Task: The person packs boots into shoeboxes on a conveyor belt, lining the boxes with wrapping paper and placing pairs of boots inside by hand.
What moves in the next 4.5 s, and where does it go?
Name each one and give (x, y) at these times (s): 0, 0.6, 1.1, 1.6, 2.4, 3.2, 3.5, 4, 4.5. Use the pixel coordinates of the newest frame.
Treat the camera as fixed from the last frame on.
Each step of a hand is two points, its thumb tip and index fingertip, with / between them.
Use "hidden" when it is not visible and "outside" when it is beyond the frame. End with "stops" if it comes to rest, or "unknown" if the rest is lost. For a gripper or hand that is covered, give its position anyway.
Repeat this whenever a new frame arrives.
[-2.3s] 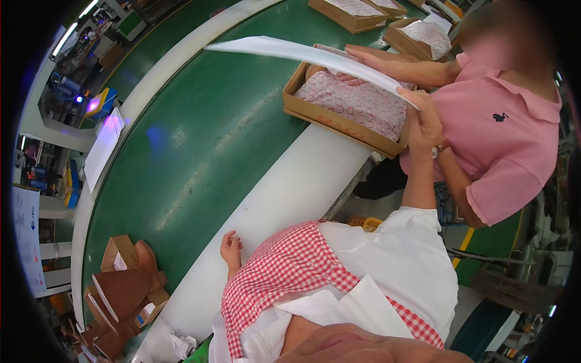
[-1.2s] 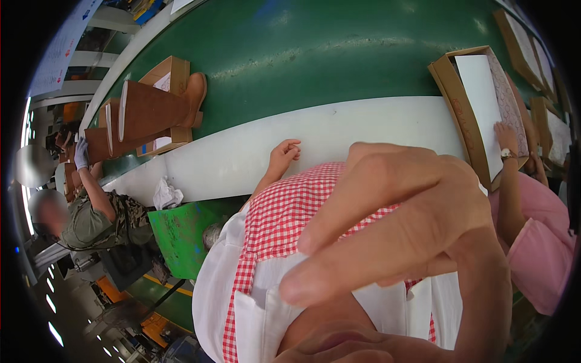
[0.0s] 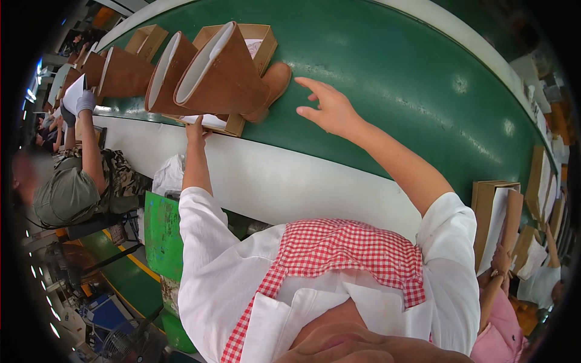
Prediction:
paper-lined cardboard shoebox: (234, 80) (235, 75) (322, 80) (357, 81) (381, 105) stops
tall brown boot: (231, 80) (263, 82) (411, 113) (421, 126) (426, 130) (426, 130) (426, 130) (423, 125) (442, 138)
tall brown boot: (172, 77) (178, 70) (347, 74) (412, 91) (319, 85) outside (400, 298) (378, 60) (386, 78)
left hand: (200, 120)/(192, 118) (236, 117)/(224, 110) (319, 130)/(294, 120) (356, 143)/(343, 111) (250, 95)/(242, 74) (297, 211)/(286, 182) (282, 207)/(271, 173) (324, 62)/(309, 46) (332, 90)/(321, 78)
right hand: (298, 112)/(296, 79) (296, 69)/(289, 54) (440, 96)/(430, 87) (430, 109)/(422, 110) (384, 167)/(387, 165) (349, 154)/(350, 136) (449, 182)/(449, 171) (383, 147)/(428, 145) (410, 146)/(440, 149)

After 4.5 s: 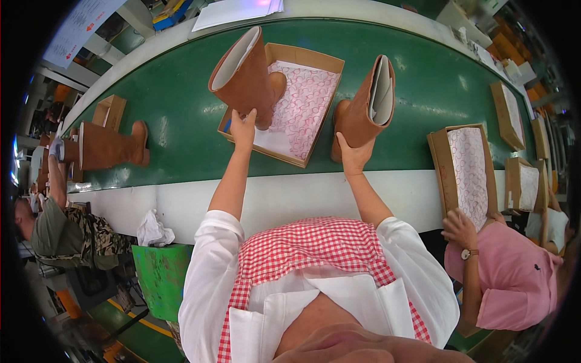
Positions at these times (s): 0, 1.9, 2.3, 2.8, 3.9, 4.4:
paper-lined cardboard shoebox: (286, 104) (370, 110) (474, 190) stops
tall brown boot: (365, 111) (319, 106) (319, 106) (319, 106) hidden hidden
tall brown boot: (247, 80) (343, 79) (343, 79) (343, 79) hidden hidden
tall brown boot: (111, 147) (111, 141) (124, 125) (178, 115) (251, 147) (270, 122)
left hand: (254, 110)/(243, 103) (152, 141)/(141, 153) (146, 132)/(136, 138) (184, 134)/(182, 127) (239, 169)/(232, 152) (204, 132)/(217, 123)
right hand: (342, 133)/(372, 123) (384, 156)/(388, 152) (301, 156)/(298, 149) (250, 148)/(249, 115) (272, 148)/(279, 119) (290, 133)/(296, 113)

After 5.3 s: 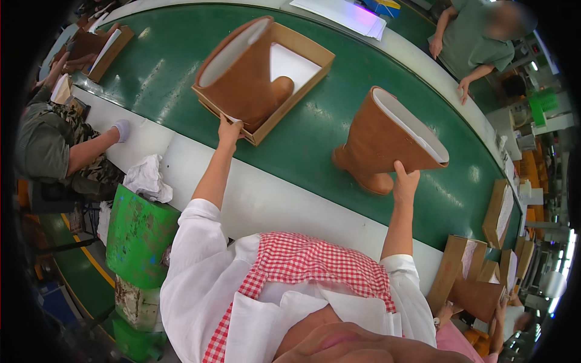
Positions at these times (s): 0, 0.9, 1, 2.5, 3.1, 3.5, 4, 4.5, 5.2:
paper-lined cardboard shoebox: (268, 83) (320, 128) (320, 128) (320, 128) (320, 128) (320, 128) (358, 127) (405, 113) (435, 128)
tall brown boot: (386, 141) (388, 140) (388, 142) (388, 142) (412, 155) (467, 156) (363, 99) (439, 93) (489, 213)
tall brown boot: (243, 77) (363, 143) (348, 127) (332, 183) (389, 86) (405, 112) (371, 53) (491, 94) (501, 236)
left hand: (240, 122)/(230, 111) (306, 129)/(298, 115) (297, 119)/(288, 102) (263, 198)/(253, 163) (303, 68)/(292, 53) (301, 106)/(293, 95) (303, 156)/(282, 138) (361, 107)/(352, 93) (292, 153)/(295, 143)
right hand: (396, 161)/(405, 150) (396, 167)/(400, 162) (394, 175)/(396, 174) (440, 178)/(436, 174) (419, 161)/(429, 152) (477, 169)/(486, 155) (361, 136)/(364, 129) (349, 207)/(353, 202) (348, 201)/(350, 202)

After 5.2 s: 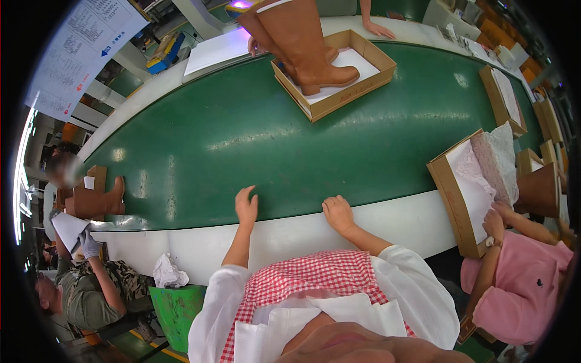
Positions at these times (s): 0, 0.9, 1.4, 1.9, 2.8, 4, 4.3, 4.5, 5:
left hand: (253, 199)/(249, 189) (222, 263)/(211, 262) (223, 263)/(212, 264) (223, 261)/(212, 261) (225, 263)/(214, 265) stops
right hand: (323, 206)/(326, 205) outside outside (507, 313)/(504, 317) (380, 240)/(379, 226) (395, 217)/(395, 211) (395, 215)/(396, 208) (395, 214)/(396, 206) (384, 210)/(388, 199)

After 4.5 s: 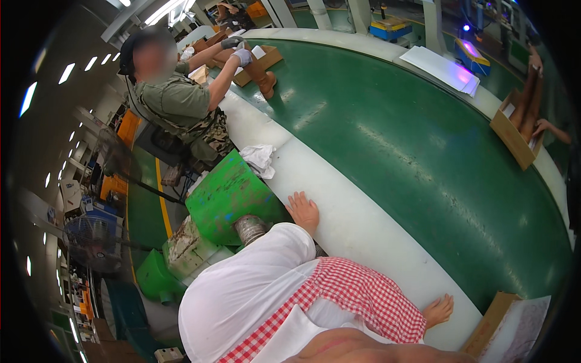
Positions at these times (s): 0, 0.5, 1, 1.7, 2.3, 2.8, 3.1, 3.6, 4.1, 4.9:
left hand: (311, 202)/(301, 193) (312, 201)/(303, 192) (311, 202)/(302, 192) (311, 203)/(302, 193) (299, 192)/(293, 186) (382, 157)/(379, 146) (425, 177)/(426, 166) (443, 204)/(446, 194) (435, 209)/(438, 198) (315, 196)/(307, 188)
right hand: (441, 300)/(448, 296) (438, 290)/(449, 285) (435, 263)/(442, 257) (437, 262)/(442, 259) (425, 251)/(429, 253) (425, 255)/(437, 252) (415, 272)/(427, 265) (413, 287)/(423, 280) (410, 293)/(421, 283) (409, 277)/(424, 268)

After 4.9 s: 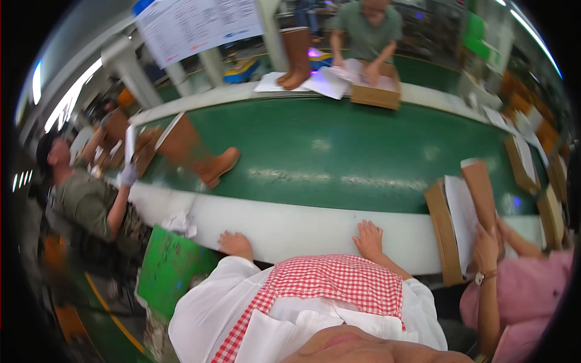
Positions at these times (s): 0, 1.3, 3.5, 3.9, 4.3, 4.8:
right hand: (352, 239)/(358, 224) (335, 252)/(329, 239) stops

